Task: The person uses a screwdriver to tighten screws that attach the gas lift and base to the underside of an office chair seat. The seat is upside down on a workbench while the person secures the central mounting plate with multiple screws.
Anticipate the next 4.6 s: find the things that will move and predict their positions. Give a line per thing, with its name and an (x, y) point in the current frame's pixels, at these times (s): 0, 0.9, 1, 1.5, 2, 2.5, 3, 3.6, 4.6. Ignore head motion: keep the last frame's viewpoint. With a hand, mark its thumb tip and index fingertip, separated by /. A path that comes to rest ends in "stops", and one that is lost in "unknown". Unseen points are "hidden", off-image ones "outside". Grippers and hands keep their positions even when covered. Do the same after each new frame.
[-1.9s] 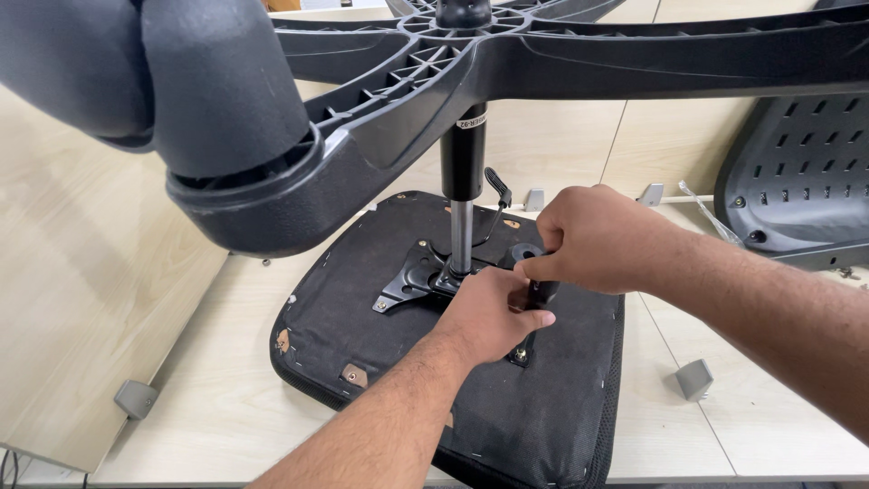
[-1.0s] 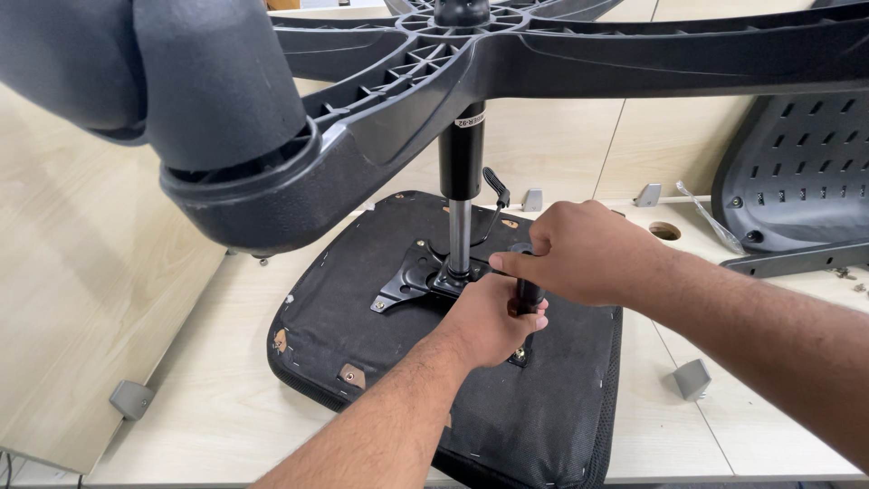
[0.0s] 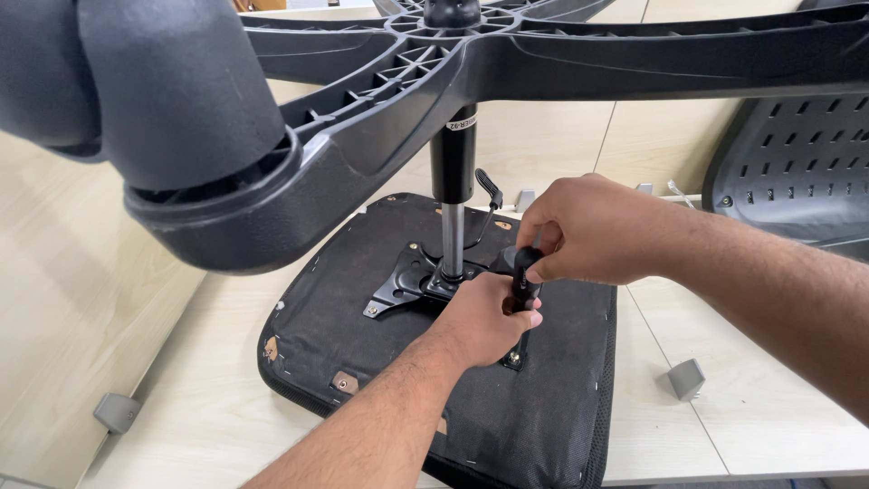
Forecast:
left hand: (538, 318)/(529, 311) (537, 315)/(526, 313) (538, 316)/(527, 315) (539, 317)/(531, 312) (543, 318)/(531, 310) (540, 313)/(532, 308) (535, 302)/(522, 298) (544, 299)/(532, 288) (559, 290)/(545, 296)
right hand: (529, 282)/(535, 259) (533, 279)/(531, 254) (526, 277)/(503, 247) (502, 274)/(564, 275) (511, 279)/(559, 271) (527, 278)/(529, 255) (513, 279)/(520, 242) (493, 280)/(538, 263) (542, 273)/(535, 258)

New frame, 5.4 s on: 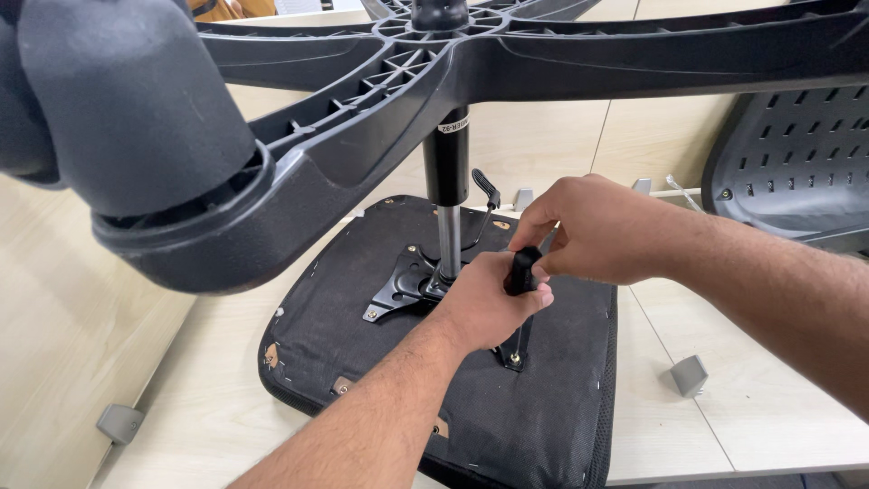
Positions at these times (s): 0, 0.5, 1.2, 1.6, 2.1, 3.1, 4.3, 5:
left hand: (551, 293)/(541, 293) (555, 289)/(540, 287) (558, 295)/(540, 293) (552, 294)/(539, 304) (543, 307)/(538, 303) (554, 296)/(537, 280) (548, 291)/(526, 249) (545, 302)/(526, 285)
right hand: (530, 276)/(529, 257) (505, 277)/(555, 267) (506, 283)/(556, 270) (512, 282)/(523, 267) (518, 283)/(503, 249) (512, 285)/(530, 273) (527, 291)/(517, 250) (510, 287)/(536, 269)

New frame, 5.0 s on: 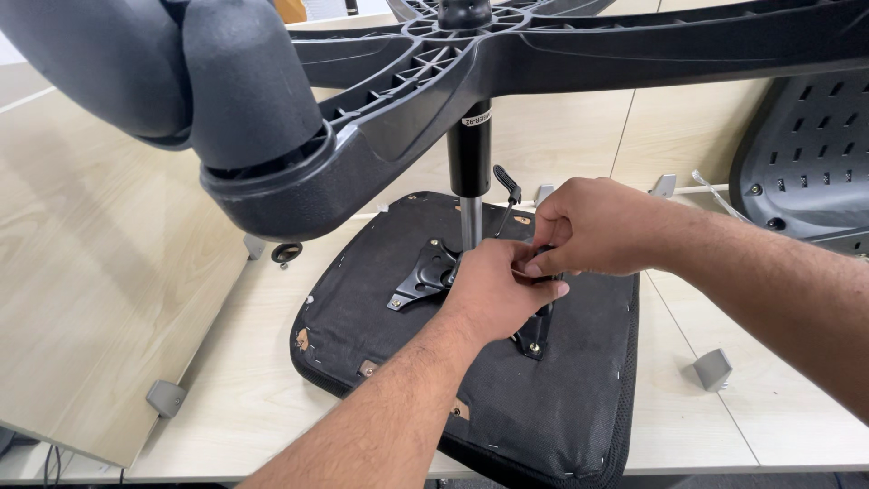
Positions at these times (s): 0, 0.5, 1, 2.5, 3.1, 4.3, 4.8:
black-handled screwdriver: (538, 269) (537, 272) (540, 268) (555, 258) (546, 271) stops
left hand: (562, 291)/(544, 275) (565, 293)/(547, 244) (557, 285)/(544, 238) (574, 286)/(549, 243) (577, 292)/(552, 268) (569, 292)/(542, 248) (581, 293)/(553, 262)
right hand: (527, 276)/(553, 259) (529, 271)/(544, 258) (541, 281)/(538, 256) (524, 276)/(536, 249) (530, 270)/(568, 266) (529, 270)/(567, 256) (532, 271)/(575, 268)

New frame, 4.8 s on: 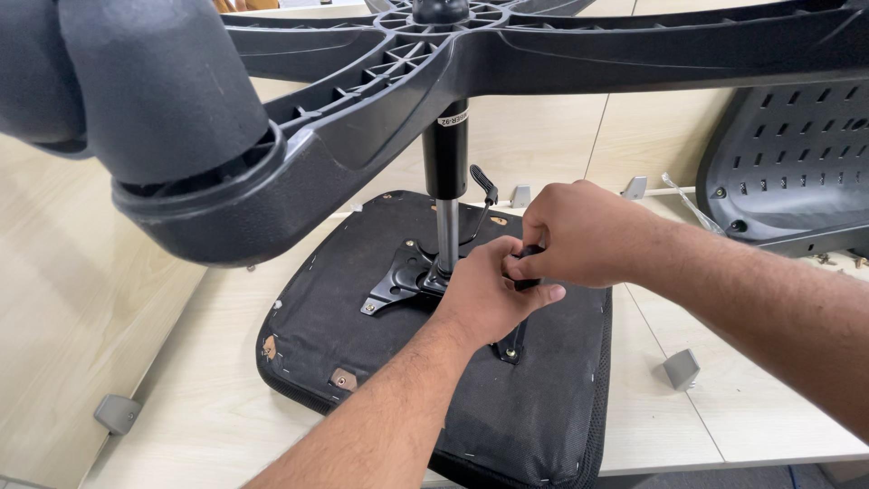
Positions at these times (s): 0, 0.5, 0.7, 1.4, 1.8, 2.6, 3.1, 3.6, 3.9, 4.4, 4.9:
left hand: (561, 295)/(534, 263) (545, 293)/(535, 232) (551, 298)/(545, 252) (533, 287)/(528, 237) (552, 304)/(526, 253) (554, 300)/(524, 235) (530, 289)/(525, 235) (547, 303)/(530, 263) (531, 294)/(526, 247) (550, 300)/(528, 286) (543, 303)/(533, 257)
right hand: (512, 273)/(555, 270) (534, 281)/(524, 254) (525, 270)/(550, 262) (529, 280)/(529, 253) (500, 275)/(560, 276) (510, 269)/(567, 270) (537, 271)/(527, 246) (508, 265)/(565, 277) (528, 270)/(516, 231) (520, 275)/(544, 265) (515, 278)/(544, 262)

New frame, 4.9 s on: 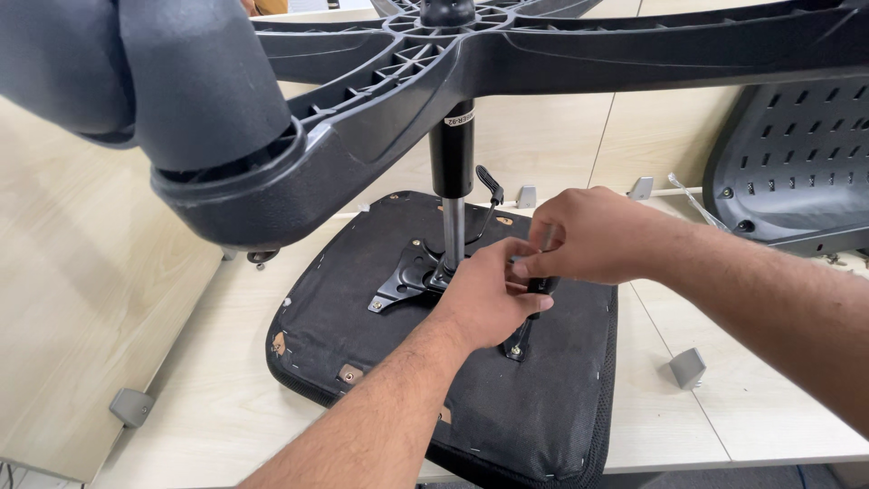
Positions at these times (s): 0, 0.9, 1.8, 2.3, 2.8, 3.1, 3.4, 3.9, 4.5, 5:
left hand: (547, 302)/(537, 257) (532, 297)/(537, 244) (535, 298)/(540, 248) (555, 310)/(541, 300) (555, 313)/(535, 296) (554, 312)/(537, 291) (545, 313)/(533, 298) (546, 320)/(525, 302) (551, 318)/(538, 289) (549, 320)/(534, 291)
right hand: (519, 277)/(548, 262) (533, 277)/(552, 261) (535, 272)/(551, 259) (532, 288)/(567, 282) (514, 287)/(570, 281) (528, 295)/(534, 278) (520, 288)/(540, 271) (509, 288)/(535, 276) (528, 293)/(534, 274) (527, 291)/(541, 276)

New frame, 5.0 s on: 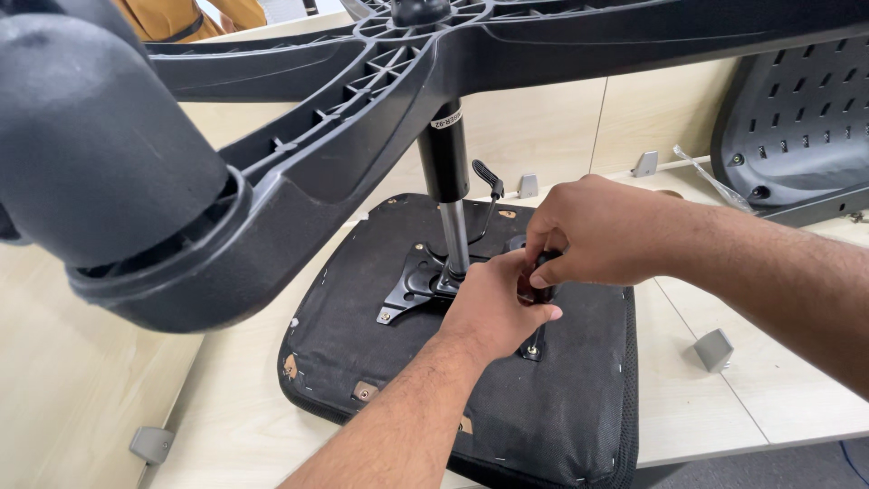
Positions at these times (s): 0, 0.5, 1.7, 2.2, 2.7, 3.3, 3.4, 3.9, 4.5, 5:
black-handled screwdriver: (540, 278) (537, 275) (544, 264) (538, 257) (554, 257) (549, 254) (538, 252) (535, 249) (517, 248) (535, 261)
left hand: (559, 315)/(540, 286) (550, 308)/(539, 289) (573, 274)/(559, 271) (572, 246)/(559, 280) (590, 244)/(571, 276) (584, 250)/(569, 272) (572, 253)/(558, 274) (551, 258)/(528, 273) (541, 253)/(519, 268) (554, 264)/(525, 284)
right hand: (533, 288)/(545, 271) (537, 292)/(537, 268) (574, 392)/(575, 317) (566, 418)/(575, 320) stops

